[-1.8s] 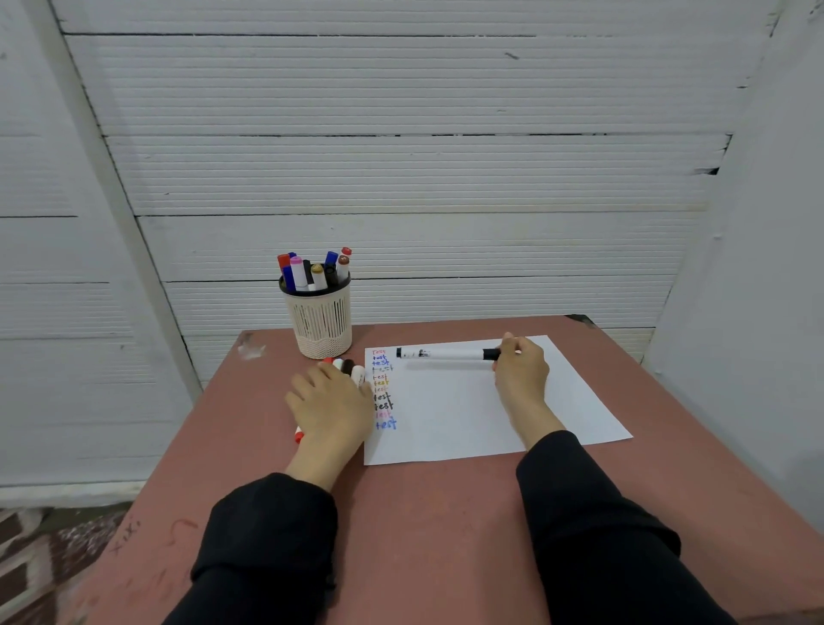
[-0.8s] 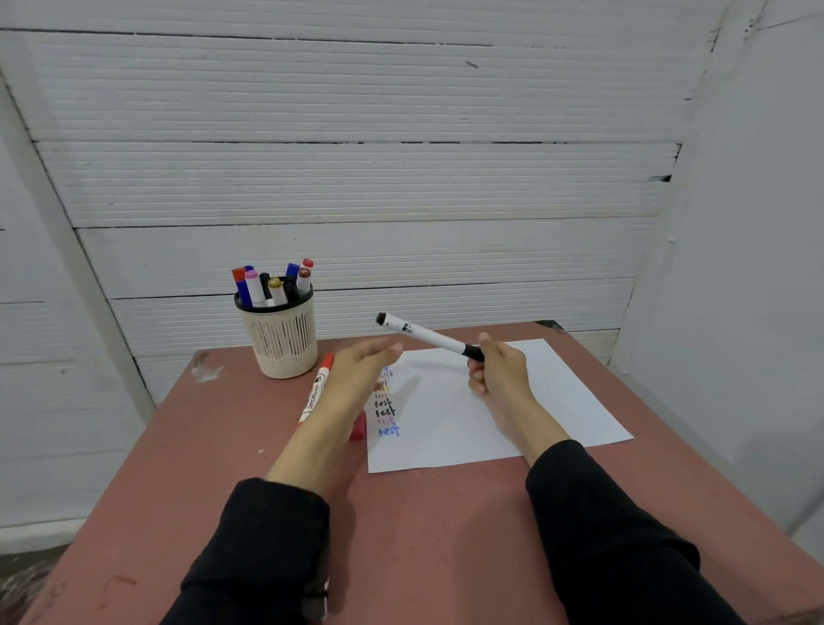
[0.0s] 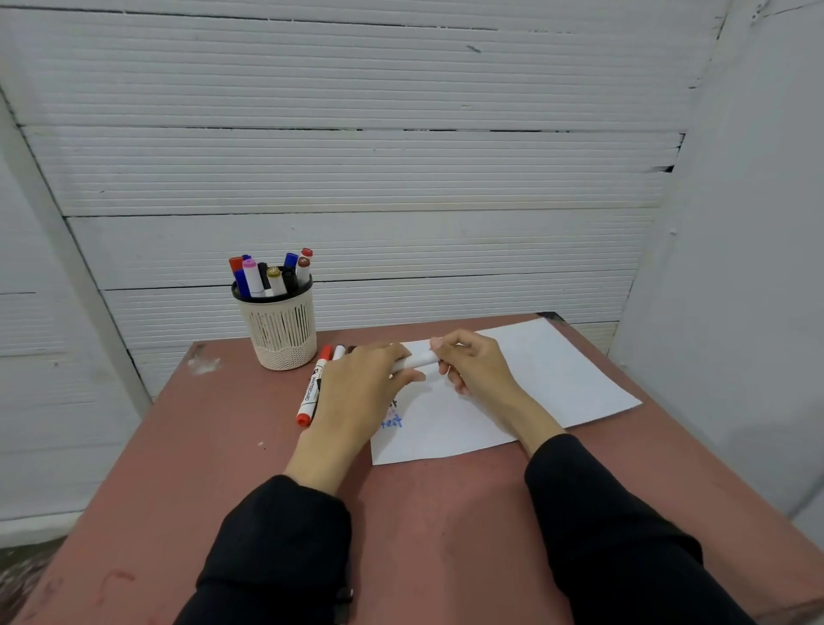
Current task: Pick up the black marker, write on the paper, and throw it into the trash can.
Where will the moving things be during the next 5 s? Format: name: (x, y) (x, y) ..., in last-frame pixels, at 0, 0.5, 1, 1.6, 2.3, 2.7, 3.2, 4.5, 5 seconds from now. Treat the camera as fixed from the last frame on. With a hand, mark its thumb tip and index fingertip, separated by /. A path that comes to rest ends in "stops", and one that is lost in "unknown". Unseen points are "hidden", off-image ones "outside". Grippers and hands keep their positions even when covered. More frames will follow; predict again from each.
white marker with black ends: (412, 362) (420, 369) (406, 380) (408, 380) (403, 384) (417, 365) (467, 345) (473, 361) (474, 360)
white sheet of paper: (489, 389) (507, 382) (512, 372) (507, 378) stops
black cap of white marker: (426, 356) (392, 364) (387, 374) (390, 373) (385, 376) (363, 337) hidden (370, 366) (371, 365)
left hand: (424, 362)/(406, 358) (372, 356)/(389, 334) (366, 358)/(372, 309) (372, 345)/(382, 306) (344, 384)/(358, 340) (363, 318)/(361, 354) (386, 355)/(388, 367) (425, 409)/(412, 376) (425, 408)/(412, 377)
right hand: (430, 337)/(432, 353) (449, 342)/(434, 336) (394, 377)/(400, 378) (394, 378)/(386, 362) (391, 380)/(376, 363) (424, 360)/(424, 345) (447, 339)/(458, 333) (443, 365)/(458, 383) (447, 365)/(461, 382)

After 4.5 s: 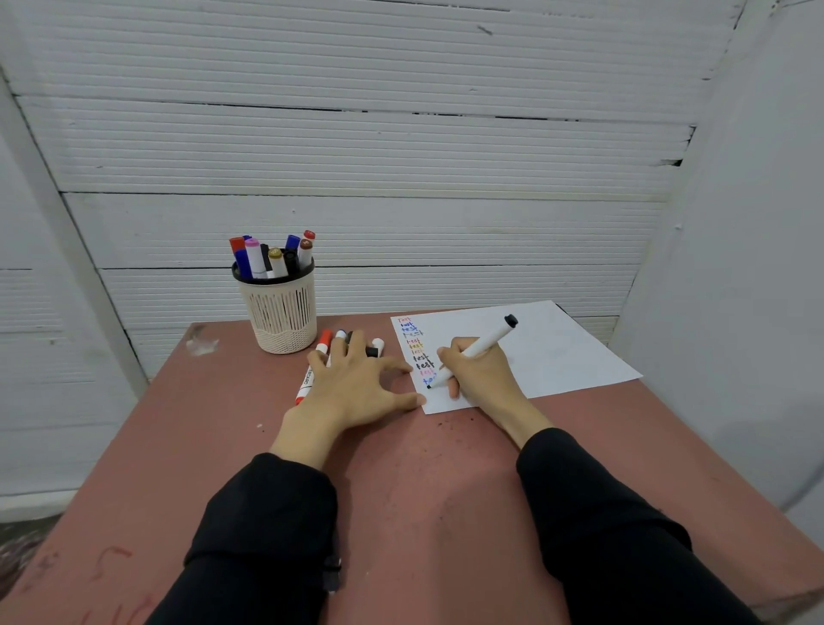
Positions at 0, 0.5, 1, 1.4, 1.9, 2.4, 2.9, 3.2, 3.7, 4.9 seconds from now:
white marker with black ends: (475, 349) (476, 349) (475, 348) (480, 347) (475, 353) (465, 356) (476, 343) (487, 319) (466, 320) (429, 323)
white sheet of paper: (509, 354) (509, 354) (509, 354) (509, 354) (489, 361) (475, 376) stops
black cap of white marker: (371, 352) (372, 351) (372, 351) (371, 351) (366, 345) (350, 336) (370, 335) (383, 334) (407, 330) (379, 325)
left hand: (425, 395)/(412, 363) (425, 395)/(412, 364) (425, 395)/(412, 363) (427, 396)/(413, 364) (404, 367)/(401, 352) (376, 361)/(347, 339) (365, 335)/(359, 321) (381, 341)/(401, 324) (414, 335)/(414, 322) (382, 328)/(391, 322)
right hand: (444, 353)/(459, 371) (449, 353)/(462, 370) (451, 353)/(458, 366) (455, 352)/(469, 363) (449, 341)/(445, 349) (439, 346)/(431, 357) (447, 335)/(455, 333) (461, 316)/(457, 320) (443, 319)/(434, 326) (465, 305)/(456, 318)

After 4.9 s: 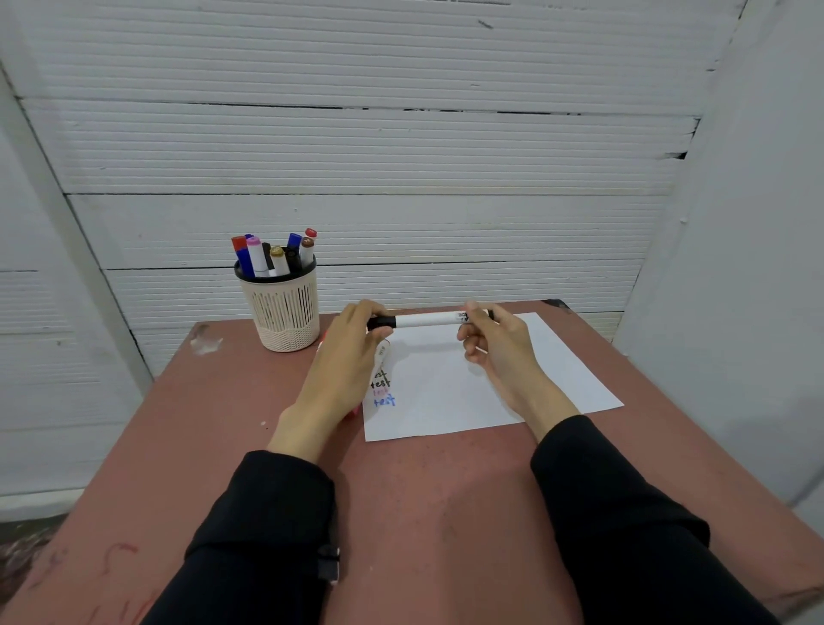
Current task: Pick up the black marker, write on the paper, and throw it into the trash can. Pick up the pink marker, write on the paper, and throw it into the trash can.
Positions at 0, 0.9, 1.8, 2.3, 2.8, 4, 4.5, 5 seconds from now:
white marker with black ends: (431, 320) (512, 327) (792, 584) outside hidden hidden hidden hidden
white marker with pink ends: (381, 354) (381, 354) (381, 354) (381, 354) (381, 354) (425, 350) (389, 362) (395, 363)
black cap of white marker: (381, 322) (480, 334) (787, 601) outside hidden hidden hidden hidden
pink marker cap: hidden hidden hidden hidden (395, 410) hidden (364, 355) (370, 355)
left hand: (384, 325)/(393, 319) (433, 376)/(429, 363) (726, 438)/(681, 423) (716, 431)/(682, 430) (605, 362)/(612, 356) (414, 351)/(414, 346) (341, 319)/(352, 358) (356, 323)/(361, 360)
right hand: (467, 301)/(458, 315) (533, 319)/(523, 324) (809, 570)/(799, 564) (786, 599)/(760, 577) (754, 363)/(726, 358) (455, 313)/(447, 337) (377, 363)/(399, 366) (371, 359)/(437, 372)

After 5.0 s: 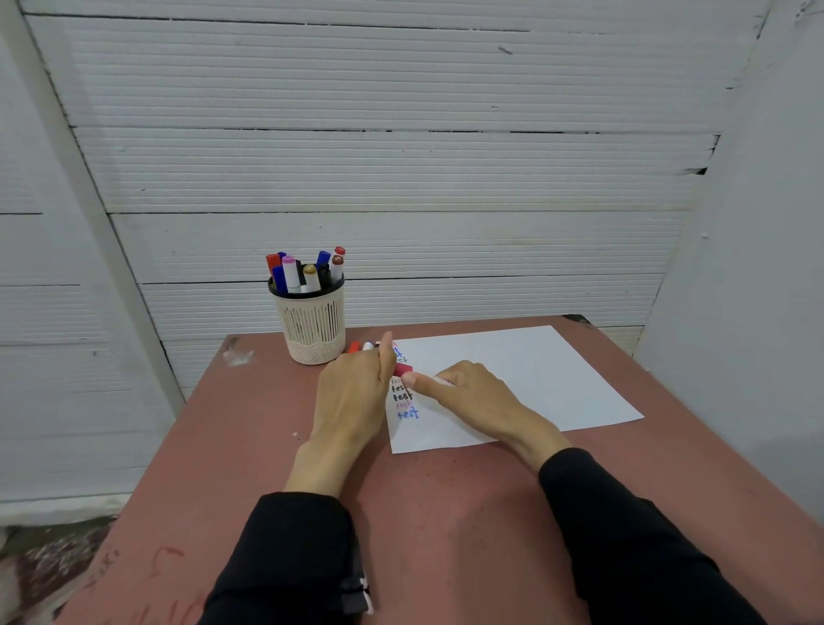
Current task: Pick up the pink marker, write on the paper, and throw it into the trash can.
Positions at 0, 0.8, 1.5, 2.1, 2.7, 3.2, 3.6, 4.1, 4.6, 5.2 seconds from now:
white marker with pink ends: (425, 378) (458, 347) (483, 357) (476, 377) (479, 373) (482, 374) (483, 373) (496, 352) (477, 369) (473, 340)
white sheet of paper: (502, 383) (503, 375) (508, 372) (508, 372) (508, 372) (508, 372) (508, 372) (493, 384) (482, 381) (482, 381)
pink marker cap: (402, 370) (383, 362) (392, 371) (394, 374) (393, 375) (393, 376) (393, 375) (392, 375) (391, 370) (404, 359)
left hand: (386, 338)/(389, 374) (397, 361)/(381, 376) (427, 397)/(393, 374) (424, 399)/(396, 383) (424, 399)/(394, 384) (423, 399)/(393, 388) (424, 399)/(394, 388) (412, 391)/(392, 378) (392, 366)/(389, 387) (413, 363)/(419, 361)
right hand: (401, 373)/(464, 386) (450, 366)/(447, 334) (458, 345)/(457, 357) (451, 376)/(474, 389) (458, 370)/(475, 387) (461, 370)/(478, 384) (464, 371)/(483, 381) (463, 342)/(466, 347) (451, 354)/(459, 336) (466, 328)/(465, 339)

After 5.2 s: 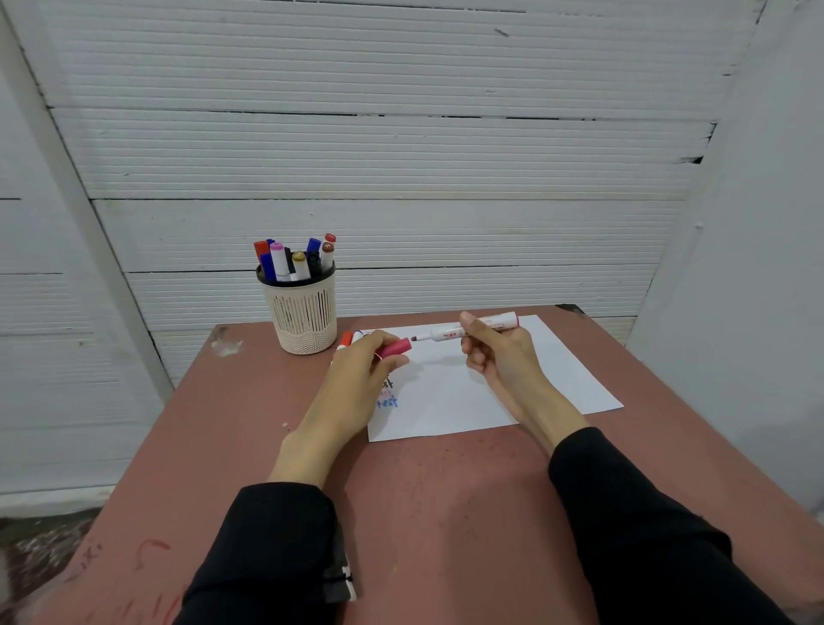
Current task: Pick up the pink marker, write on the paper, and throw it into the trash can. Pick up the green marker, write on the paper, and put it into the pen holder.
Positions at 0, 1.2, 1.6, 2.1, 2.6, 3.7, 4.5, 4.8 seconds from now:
white marker with pink ends: (466, 329) (444, 332) (572, 329) outside outside hidden hidden hidden
green marker: (376, 341) (376, 341) (376, 341) hidden hidden hidden (421, 347) (398, 329)
pink marker cap: (395, 348) (402, 343) (524, 339) (823, 485) hidden hidden hidden hidden
black cap of green marker: hidden hidden (354, 411) hidden hidden hidden (462, 339) (448, 337)
left hand: (405, 353)/(411, 350) (412, 340)/(419, 343) (503, 364)/(509, 344) (762, 440)/(738, 429) (751, 441)/(716, 449) (385, 359)/(379, 350) (406, 355)/(406, 347) (385, 321)/(379, 324)
right hand: (459, 317)/(458, 328) (467, 312)/(466, 325) (589, 309)/(584, 323) outside (761, 616)/(752, 592) (474, 357)/(468, 338) (476, 318)/(455, 336) (458, 323)/(450, 341)

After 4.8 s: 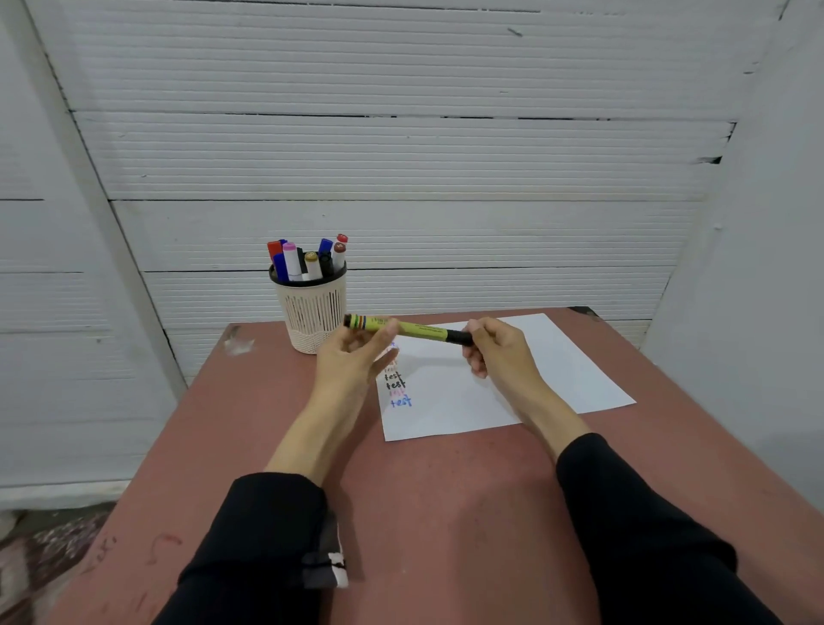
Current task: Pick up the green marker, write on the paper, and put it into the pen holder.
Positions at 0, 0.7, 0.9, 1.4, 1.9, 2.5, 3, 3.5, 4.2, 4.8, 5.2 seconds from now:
green marker: (409, 330) (419, 356) (435, 338) (415, 361) (445, 368) (442, 346) (449, 371) (501, 338) (476, 362) stops
white sheet of paper: (487, 376) (487, 376) (487, 376) (487, 376) (487, 376) (487, 376) (487, 376) (498, 360) stops
black cap of green marker: (460, 338) (403, 343) (388, 344) (395, 355) (403, 360) (374, 318) (351, 342) (390, 363) (384, 386) stops
left hand: (395, 322)/(390, 324) (426, 358)/(419, 345) (404, 342)/(403, 335) (388, 321)/(389, 332) (378, 339)/(376, 361) (381, 314)/(379, 343) (373, 342)/(360, 354) (413, 382)/(394, 371) (387, 390)/(417, 387) stops
right hand: (469, 324)/(461, 342) (443, 327)/(441, 348) (480, 310)/(472, 332) (421, 346)/(413, 350) (403, 365)/(417, 365) (440, 337)/(447, 343) (435, 364)/(442, 362) (472, 321)/(468, 327) (440, 364)/(458, 381) (451, 368)/(463, 379) (455, 369)/(463, 378)

